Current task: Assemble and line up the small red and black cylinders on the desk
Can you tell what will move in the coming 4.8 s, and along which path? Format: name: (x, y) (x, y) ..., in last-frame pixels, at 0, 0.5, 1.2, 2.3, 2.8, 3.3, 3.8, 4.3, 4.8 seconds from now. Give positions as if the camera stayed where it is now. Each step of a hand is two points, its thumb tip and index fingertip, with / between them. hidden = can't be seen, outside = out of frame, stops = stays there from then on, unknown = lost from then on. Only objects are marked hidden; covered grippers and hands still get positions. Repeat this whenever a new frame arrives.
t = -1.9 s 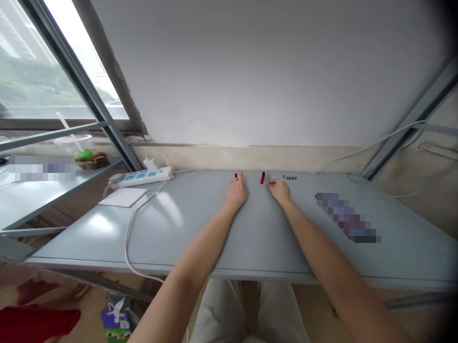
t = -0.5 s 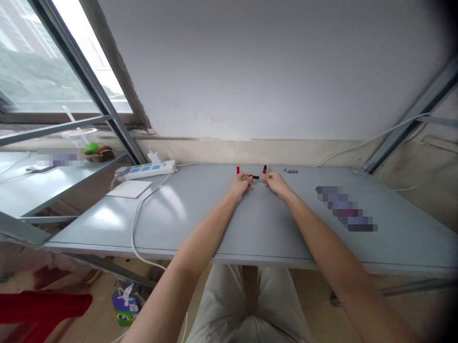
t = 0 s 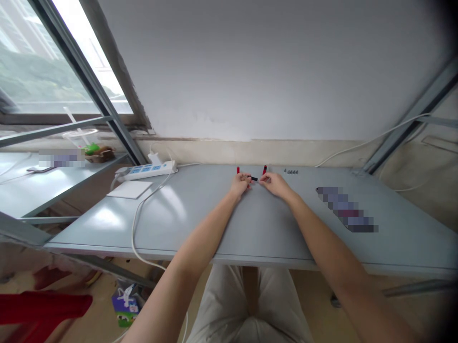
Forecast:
red cylinder with clear barrel: (238, 171) (238, 171) (238, 171) hidden (238, 173) (251, 179) stops
black cylinder with clear barrel: (254, 178) (255, 179) (262, 178) stops
left hand: (251, 178)/(252, 176) (253, 180)/(252, 178) (262, 179)/(262, 178) (249, 170)/(249, 159) (237, 175)/(241, 172) (247, 176)/(249, 179) (248, 175)/(252, 177) (245, 175)/(247, 178) (250, 178)/(250, 177)
right hand: (260, 182)/(260, 182) (272, 183)/(272, 181) (270, 181)/(271, 181) (269, 181)/(270, 181) (269, 180)/(270, 181) (270, 182)/(273, 182) (256, 175)/(256, 184) (256, 184)/(256, 184) (265, 186)/(264, 184)

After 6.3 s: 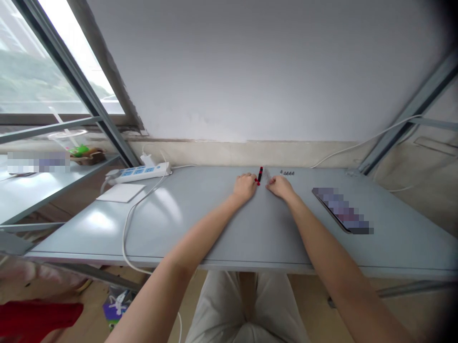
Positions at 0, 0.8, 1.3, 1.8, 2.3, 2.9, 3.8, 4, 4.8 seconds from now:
red cylinder with clear barrel: (258, 183) (253, 181) (254, 183) (254, 181) (249, 179) (228, 171) stops
left hand: (256, 182)/(256, 182) (249, 183)/(248, 183) (250, 183)/(249, 184) (252, 183)/(251, 183) (251, 179)/(251, 181) (229, 175)/(229, 177) (235, 177)/(228, 173) (238, 174)/(234, 162) (254, 180)/(258, 178)
right hand: (267, 187)/(269, 186) (270, 187)/(268, 183) (270, 186)/(268, 183) (261, 184)/(258, 180) (252, 184)/(251, 182) (257, 184)/(255, 181) (268, 183)/(273, 184) (267, 184)/(272, 184) (266, 182)/(269, 181)

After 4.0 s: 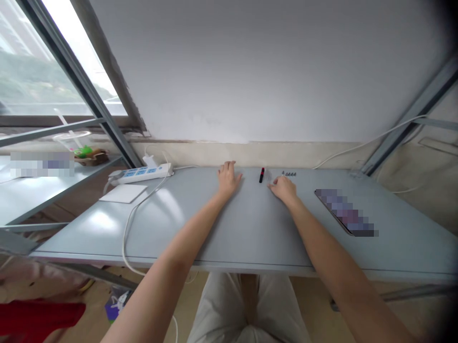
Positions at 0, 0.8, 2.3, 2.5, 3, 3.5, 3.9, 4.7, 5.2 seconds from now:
black cylinder with clear barrel: (260, 179) (259, 179) (255, 182) (256, 184) (256, 181) (244, 175) (238, 174) stops
left hand: (240, 175)/(235, 163) (256, 181)/(260, 179) (251, 184)/(250, 184) (253, 185)/(252, 184) (248, 180)/(247, 178) (226, 174)/(228, 175) (226, 175)/(228, 175) (256, 186)/(257, 177) (260, 181)/(262, 176)
right hand: (269, 185)/(274, 185) (268, 183)/(271, 182) (268, 185)/(266, 182) (264, 185)/(261, 182) (260, 187)/(259, 185) (245, 181)/(244, 180) (239, 180)/(239, 180) (269, 183)/(267, 180) (267, 188)/(265, 183)

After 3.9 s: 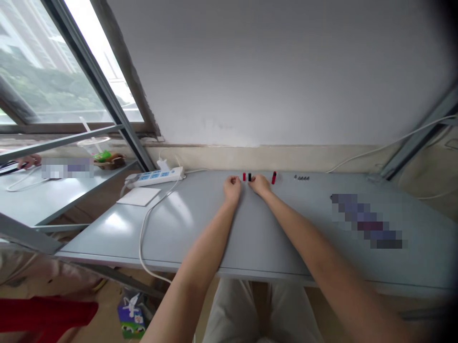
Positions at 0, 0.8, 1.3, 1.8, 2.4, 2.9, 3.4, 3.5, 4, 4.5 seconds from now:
red cylinder with clear barrel: (273, 180) (273, 180) (273, 181) (267, 183) (263, 185) (264, 185) (265, 183) (266, 183) (268, 186) (263, 187)
left hand: (237, 179)/(239, 179) (268, 190)/(268, 181) (272, 185)/(274, 180) (264, 185)/(264, 185) (259, 186)/(258, 187) (260, 185)/(259, 186) (260, 184)/(261, 185) (262, 185)/(262, 186) (265, 187)/(264, 187) (261, 184)/(260, 183)
right hand: (250, 183)/(250, 183) (281, 186)/(279, 184) (279, 192)/(277, 187) (276, 191)/(275, 186) (280, 183)/(276, 181) (280, 182)/(278, 184) (279, 179)/(279, 184) (276, 180)/(277, 184) (272, 185)/(273, 187) (263, 190)/(262, 189)

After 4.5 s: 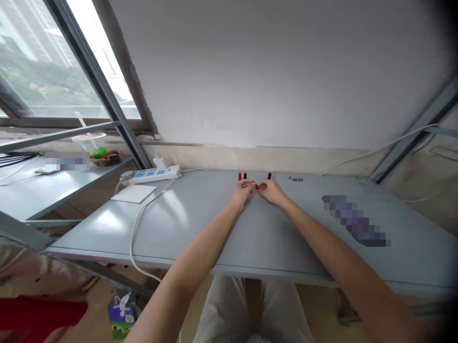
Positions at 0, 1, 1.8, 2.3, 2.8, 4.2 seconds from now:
red cylinder with clear barrel: (258, 187) (251, 176) stops
black cylinder with clear barrel: (269, 175) (269, 175) (269, 175) (266, 180) (263, 184) (261, 186)
left hand: (255, 184)/(255, 183) (248, 186)/(251, 189) (268, 191)/(271, 180) (268, 181)/(271, 178) (259, 186)/(259, 186) (258, 185)/(256, 184)
right hand: (258, 190)/(257, 189) (253, 184)/(254, 178) (276, 190)/(273, 186) (272, 189)/(269, 184) (271, 189)/(269, 183) (265, 190)/(263, 187)

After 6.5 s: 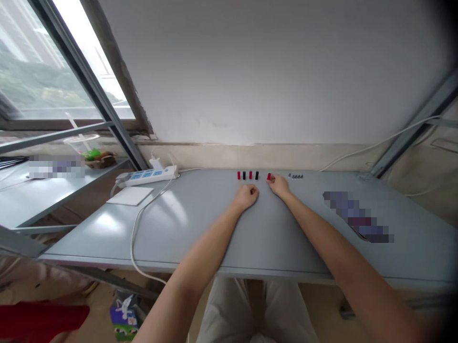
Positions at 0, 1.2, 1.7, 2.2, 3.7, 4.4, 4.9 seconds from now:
red cylinder with clear barrel: (269, 176) (258, 182) (259, 181) (262, 182) (262, 176) stops
left hand: (257, 193)/(259, 195) (255, 183)/(256, 181) (257, 184)/(258, 184) (257, 185)/(256, 183) (261, 194)/(262, 197) stops

